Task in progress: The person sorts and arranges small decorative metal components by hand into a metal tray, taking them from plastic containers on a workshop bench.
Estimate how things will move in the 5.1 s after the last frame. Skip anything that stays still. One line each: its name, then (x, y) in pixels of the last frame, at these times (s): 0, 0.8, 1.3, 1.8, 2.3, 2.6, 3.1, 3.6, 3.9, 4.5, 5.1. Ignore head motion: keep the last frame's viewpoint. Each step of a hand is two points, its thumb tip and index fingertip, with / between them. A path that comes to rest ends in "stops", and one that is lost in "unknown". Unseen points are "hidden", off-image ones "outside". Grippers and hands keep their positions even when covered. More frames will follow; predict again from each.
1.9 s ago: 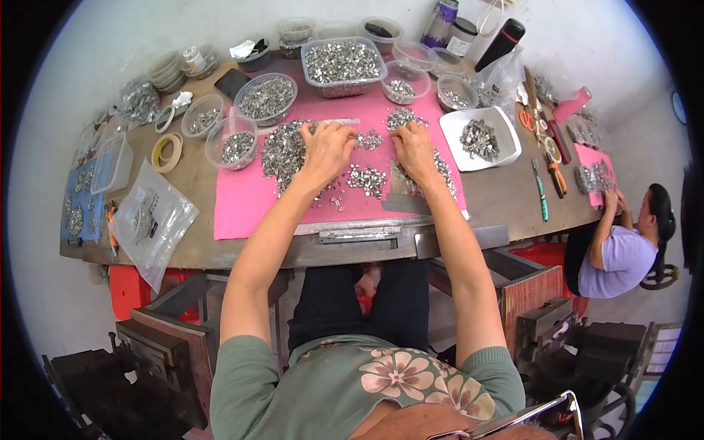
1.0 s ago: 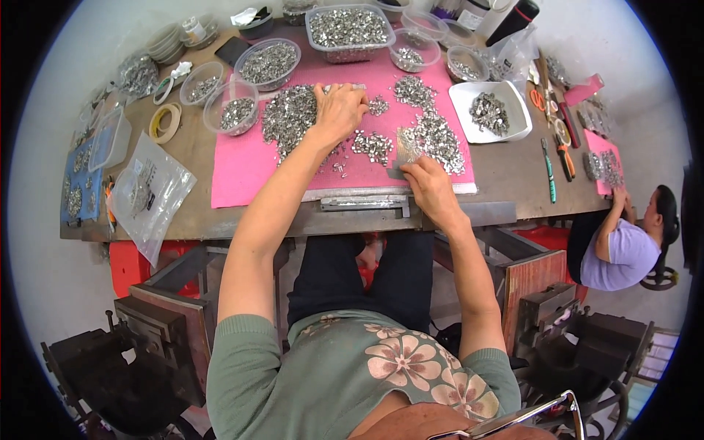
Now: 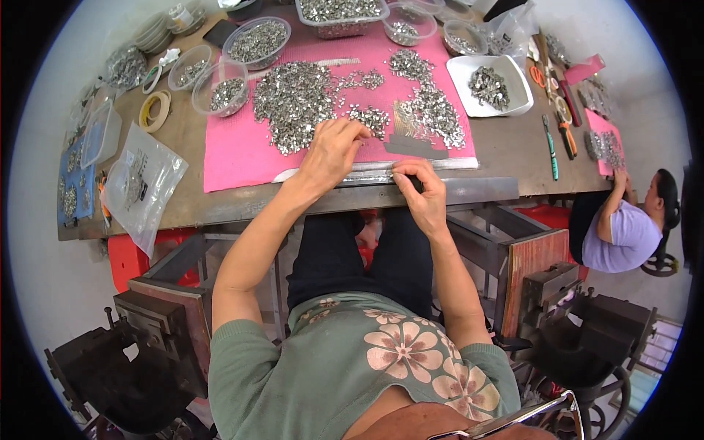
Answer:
left hand: (360, 140)/(364, 136) (350, 151)/(347, 147) (354, 151)/(351, 147) (363, 163)/(364, 159) (377, 174)/(377, 170) (378, 176)/(380, 171) (371, 132)/(373, 124) (379, 111)/(376, 107) (357, 147)/(355, 146) (359, 149)/(357, 145) (361, 157)/(361, 153)
right hand: (397, 176)/(398, 171) (395, 175)/(394, 167) (386, 156)/(388, 152) (393, 175)/(394, 170) (396, 174)/(395, 168) (409, 170)/(408, 162) (389, 179)/(390, 173) (390, 181)/(391, 174) (420, 142)/(421, 137) (408, 134)/(411, 134) (394, 176)/(398, 172)

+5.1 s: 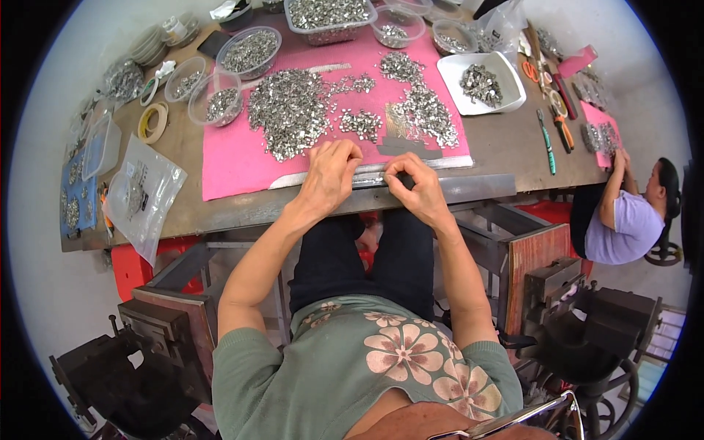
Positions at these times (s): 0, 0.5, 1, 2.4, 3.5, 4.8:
left hand: (355, 161)/(355, 157) (365, 175)/(364, 170) (366, 179)/(367, 174) (378, 186)/(378, 176) (373, 184)/(369, 175) (366, 188)/(366, 168)
right hand: (389, 178)/(392, 174) (388, 180)/(391, 175) (402, 173)/(402, 168) (416, 147)/(415, 140) (413, 145)/(411, 139) (383, 176)/(387, 174)

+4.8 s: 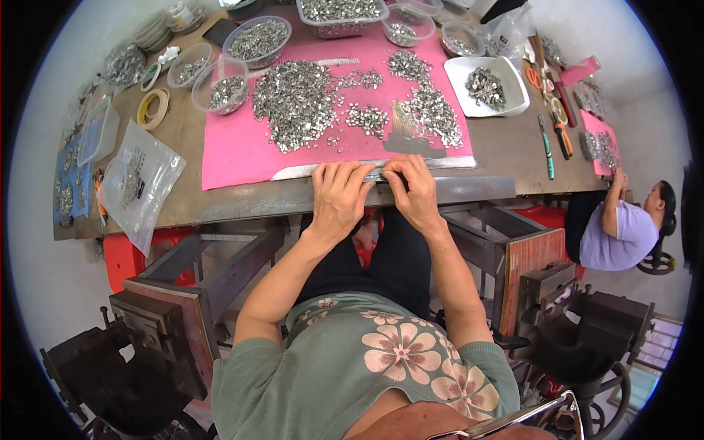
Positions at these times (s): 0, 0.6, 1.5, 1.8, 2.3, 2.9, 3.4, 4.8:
left hand: (369, 184)/(371, 164) (367, 185)/(370, 166) (340, 149)/(338, 147) (341, 149)/(340, 148) (345, 162)/(346, 159) (331, 175)/(331, 171) (334, 180)/(334, 173) (331, 154)/(329, 152)
right hand: (387, 172)/(391, 171) (422, 149)/(422, 143) (388, 171)/(391, 170) (385, 173)/(388, 171) (384, 178)/(385, 172) (401, 166)/(400, 160) (409, 161)/(407, 157) (359, 152)/(363, 147)

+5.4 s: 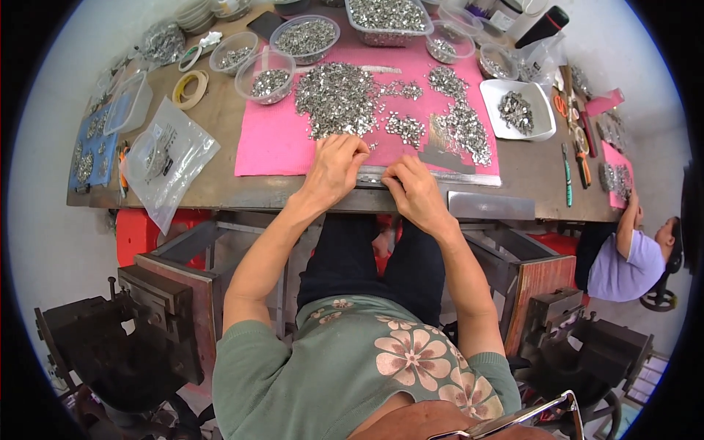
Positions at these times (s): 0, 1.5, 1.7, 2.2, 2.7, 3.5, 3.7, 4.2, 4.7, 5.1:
left hand: (364, 157)/(364, 154) (369, 148)/(366, 143) (369, 145)/(365, 142) (364, 147)/(360, 146) (358, 147)/(358, 143) (384, 181)/(385, 175) (385, 185)/(385, 177) (381, 188)/(381, 171) (383, 188)/(381, 174) (364, 96)/(364, 85)
right hand: (386, 178)/(389, 175) (386, 144)/(389, 141) (394, 174)/(397, 170) (391, 181)/(394, 177) (376, 145)/(379, 141) (402, 155)/(402, 151) (405, 170)/(406, 165) (398, 182)/(399, 175) (400, 192)/(401, 175) (443, 170)/(443, 163)

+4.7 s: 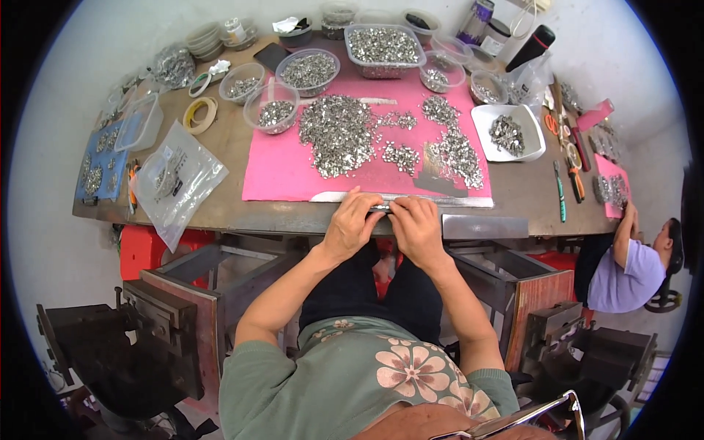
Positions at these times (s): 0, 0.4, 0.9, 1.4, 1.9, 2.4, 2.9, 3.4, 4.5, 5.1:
left hand: (380, 213)/(378, 200) (361, 127)/(362, 116) (352, 118)/(352, 115) (380, 161)/(386, 158) (365, 173)/(372, 167) (355, 173)/(356, 168) (357, 182)/(355, 179) (357, 182)/(356, 178) (393, 205)/(393, 200) (394, 209)/(395, 205)
right hand: (396, 216)/(396, 200) (437, 194)/(436, 187) (437, 195)/(434, 189) (438, 195)/(435, 188) (392, 184)/(391, 179) (394, 184)/(396, 181) (399, 207)/(401, 202) (395, 198)/(394, 194) (405, 207)/(409, 202) (423, 203)/(422, 198)

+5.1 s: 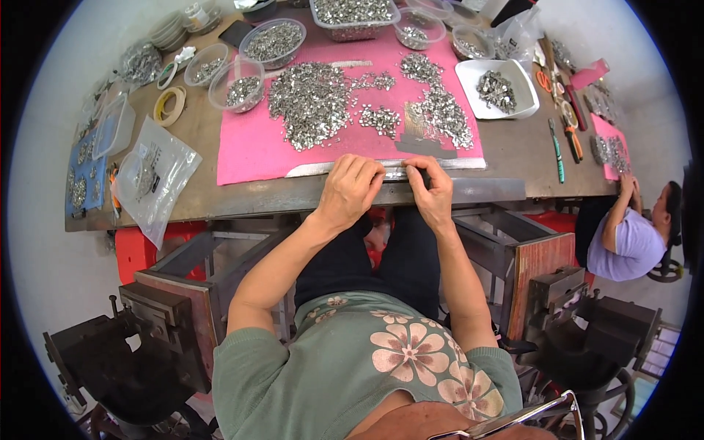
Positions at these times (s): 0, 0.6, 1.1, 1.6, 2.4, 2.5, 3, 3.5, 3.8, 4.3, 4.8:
long narrow metal tray: (375, 174) (380, 174) (386, 177) (540, 273) (546, 282) (550, 282) (552, 282) (552, 283) (552, 284) (553, 281) (552, 276)
dark iron press handwheel: (594, 405) (594, 405) (594, 405) (594, 405) (594, 405) (594, 405) (590, 429) (585, 427) (588, 429) (589, 427) (589, 422)
left hand: (376, 177)/(377, 172) (370, 187)/(369, 166) (354, 182)/(349, 164) (532, 246)/(545, 236) (554, 276)/(562, 270) (544, 281)/(560, 270) (531, 296)/(561, 275) unknown
right hand: (407, 168)/(406, 162) (407, 174)/(409, 158) (420, 201)/(426, 172) (527, 307)/(544, 303) (547, 419)/(547, 434) (540, 433)/outside (573, 430)/(570, 437) (615, 421)/(603, 425) (605, 433)/(602, 432) (599, 432)/(602, 433) (581, 430)/outside

